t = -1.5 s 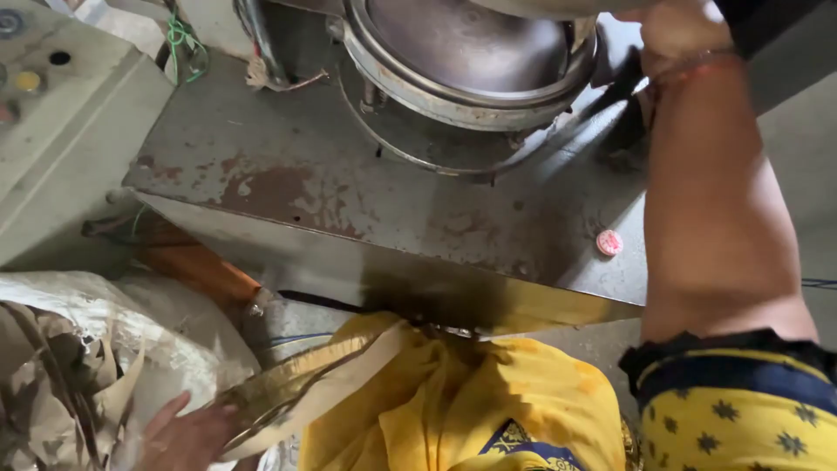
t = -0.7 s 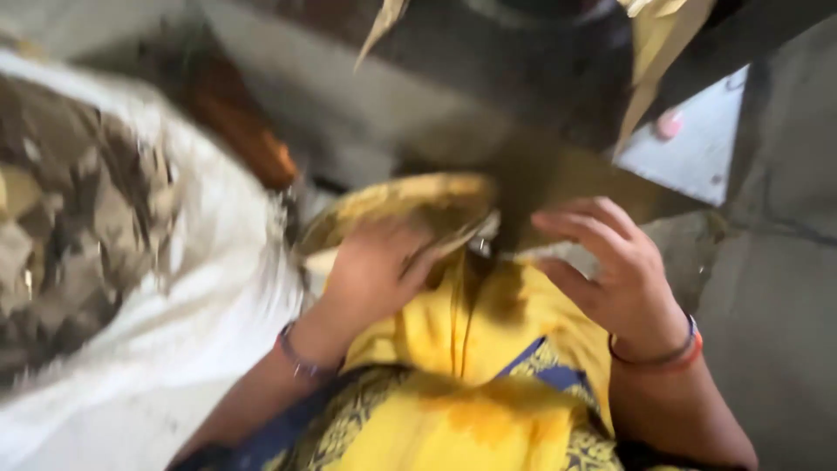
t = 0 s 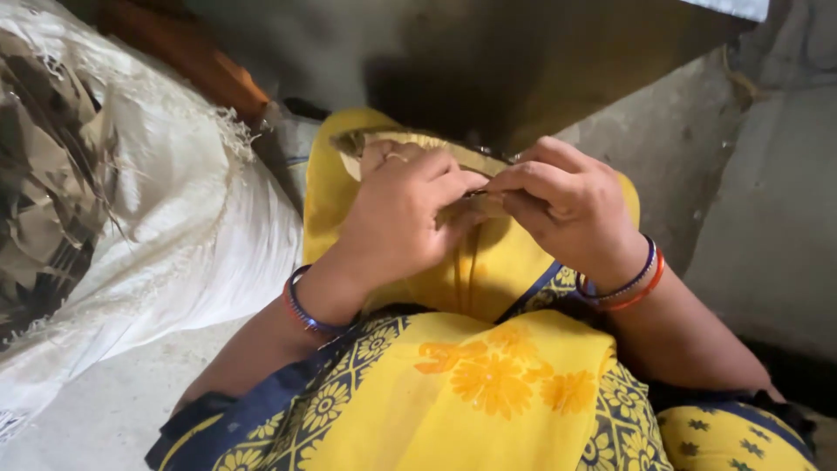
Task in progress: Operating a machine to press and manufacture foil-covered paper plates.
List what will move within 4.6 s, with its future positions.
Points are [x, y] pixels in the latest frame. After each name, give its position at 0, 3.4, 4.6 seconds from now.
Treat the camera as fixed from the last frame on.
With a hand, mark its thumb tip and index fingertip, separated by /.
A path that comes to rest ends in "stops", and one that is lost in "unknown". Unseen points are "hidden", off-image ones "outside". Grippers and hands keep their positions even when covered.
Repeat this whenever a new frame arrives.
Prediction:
left hand: [475, 212]/[481, 187] outside [469, 78]/[458, 56]
right hand: [499, 196]/[496, 183] [746, 189]/[765, 157] [497, 61]/[498, 46]

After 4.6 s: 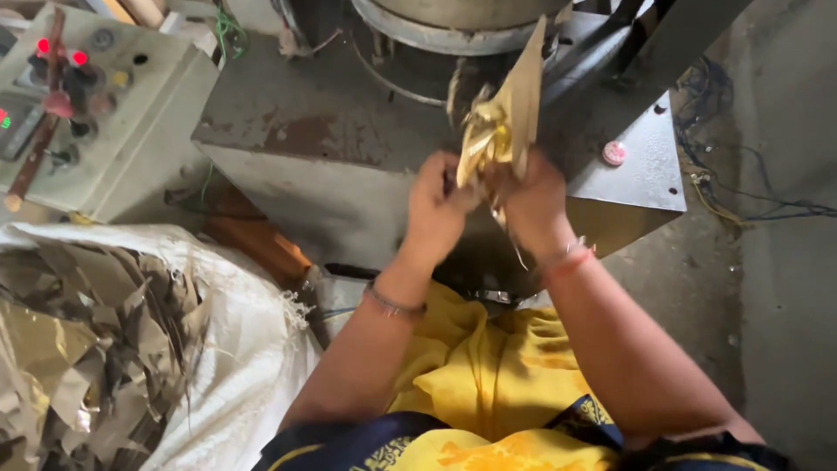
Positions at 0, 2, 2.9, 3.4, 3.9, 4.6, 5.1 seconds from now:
gold foil paper plate: hidden outside [343, 239] [322, 315] [433, 288] [439, 310] [430, 320]
left hand: [473, 182]/[463, 166] [148, 263]/[46, 228] [233, 288]/[229, 262] [275, 331]/[239, 296] [404, 307]/[395, 302] [412, 319]/[404, 313] [407, 382]/[422, 363]
right hand: [495, 167]/[495, 156] [632, 133]/[656, 111] [625, 95]/[639, 66] [413, 269]/[404, 218] [423, 308]/[418, 288] [428, 306]/[435, 308] [682, 153]/[679, 152]

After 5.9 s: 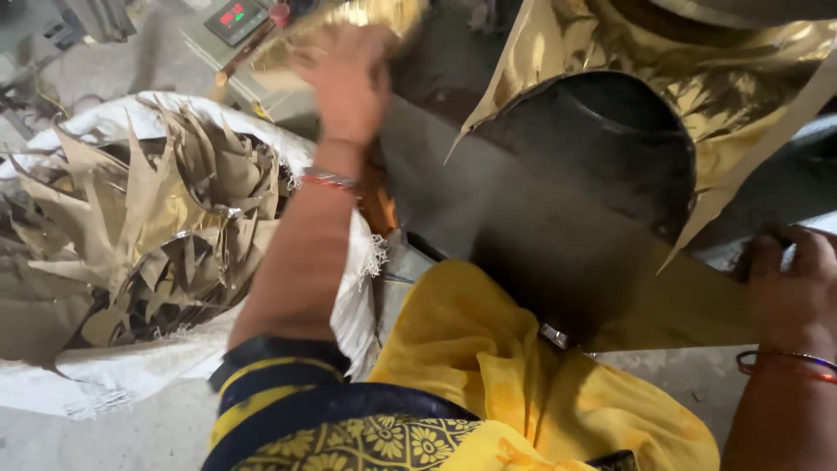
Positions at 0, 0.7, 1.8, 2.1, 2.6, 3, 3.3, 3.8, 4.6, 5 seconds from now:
gold foil paper plate: [333, 37] [360, 35] [409, 38] stops
gold foil paper offcut: [654, 72] [654, 72] [658, 90] [641, 91] [709, 102] [698, 115] [427, 61] [186, 208] hidden hidden
left hand: [370, 51]/[348, 14] [456, 71]/[455, 35] [547, 50]/[543, 60] [550, 90]/[549, 93] [712, 135]/[661, 124] [665, 134]/[664, 131] [435, 104]/[429, 91] [234, 236]/[192, 209] [383, 108]/[358, 56] [583, 93]/[596, 33]
right hand: [771, 244]/[788, 239] [768, 262]/[776, 257] [688, 243]/[710, 202] [713, 227]/[733, 206] [715, 227]/[741, 206] [716, 227]/[739, 210] [709, 229]/[736, 209] [699, 217]/[758, 187] [695, 203]/[756, 176] [718, 196]/[754, 191]

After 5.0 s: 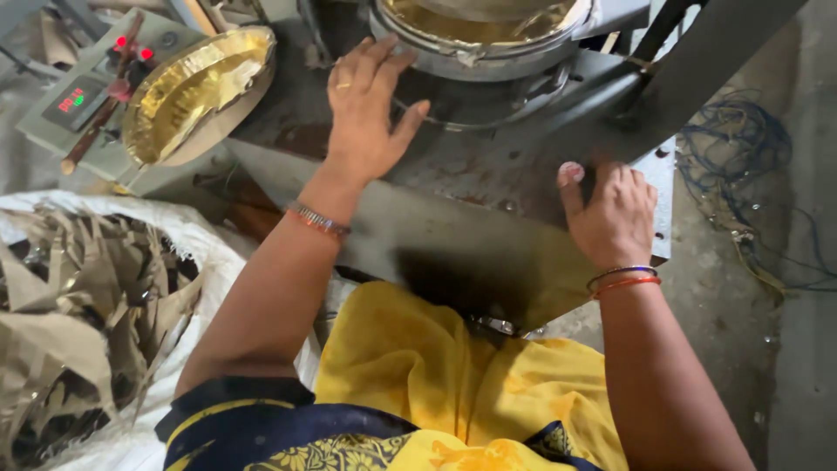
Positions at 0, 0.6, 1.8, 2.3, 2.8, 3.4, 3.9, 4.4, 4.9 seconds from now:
gold foil paper plate: [481, 16] [425, 64] [342, 326] [292, 279] [189, 115] [198, 113] [206, 104] stops
gold foil paper offcut: hidden hidden [383, 224] [383, 224] [383, 224] [383, 224] [427, 41] [434, 63] [419, 74]
left hand: [420, 109]/[407, 55] [370, 151]/[385, 119] [392, 338]/[393, 298] [205, 276]/[193, 264] [201, 109]/[177, 99] [256, 115]/[233, 94] [356, 70]/[353, 64] [354, 90]/[355, 93] [344, 88]/[349, 87]
right hand: [567, 172]/[597, 159] [569, 173]/[600, 158] [424, 334]/[408, 325] unknown

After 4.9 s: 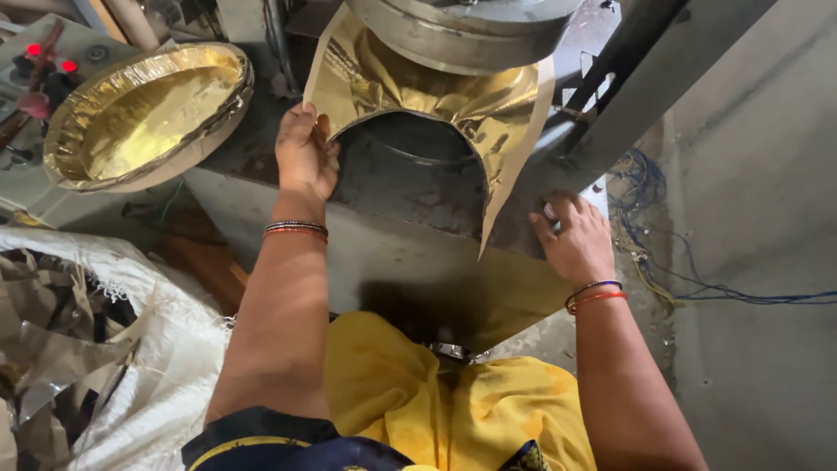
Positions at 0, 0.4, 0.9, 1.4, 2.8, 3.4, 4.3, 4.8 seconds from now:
gold foil paper offcut: [432, 94] [433, 99] [431, 105] [424, 113] [517, 123] [11, 325] hidden hidden
left hand: [307, 104]/[312, 104] [308, 106]/[309, 104] [327, 99]/[329, 106] [330, 92]/[331, 102] [481, 131]/[478, 146] [15, 297]/outside [77, 342]/[18, 329] [184, 345]/[169, 316]
right hand: [535, 219]/[547, 198] [534, 218]/[546, 197] [530, 218]/[544, 197] [528, 216]/[543, 197] [543, 214]/[554, 196] [541, 210]/[553, 193] [553, 208]/[562, 201] unknown

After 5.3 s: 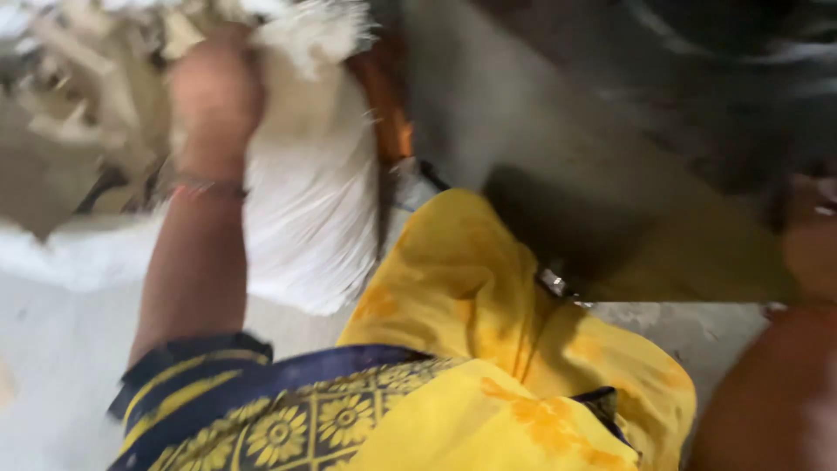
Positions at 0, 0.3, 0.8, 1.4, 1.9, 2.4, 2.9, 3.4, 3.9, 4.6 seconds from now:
gold foil paper plate: hidden hidden [731, 8] outside outside outside stops
gold foil paper sheet: hidden hidden hidden outside outside outside outside outside outside [716, 9]
left hand: [258, 62]/[253, 46] [374, 50]/outside [792, 110]/[805, 75] outside outside [572, 13]/[566, 12] outside outside/[559, 1] outside outside
right hand: [785, 208]/[800, 199] [765, 218]/[788, 208] [787, 220]/[816, 210] [776, 207]/[801, 201] [775, 207]/[797, 200] [777, 230]/[810, 218] [776, 227]/[805, 210] [767, 225]/[797, 211] [783, 225]/[817, 211] [773, 218]/[791, 209]

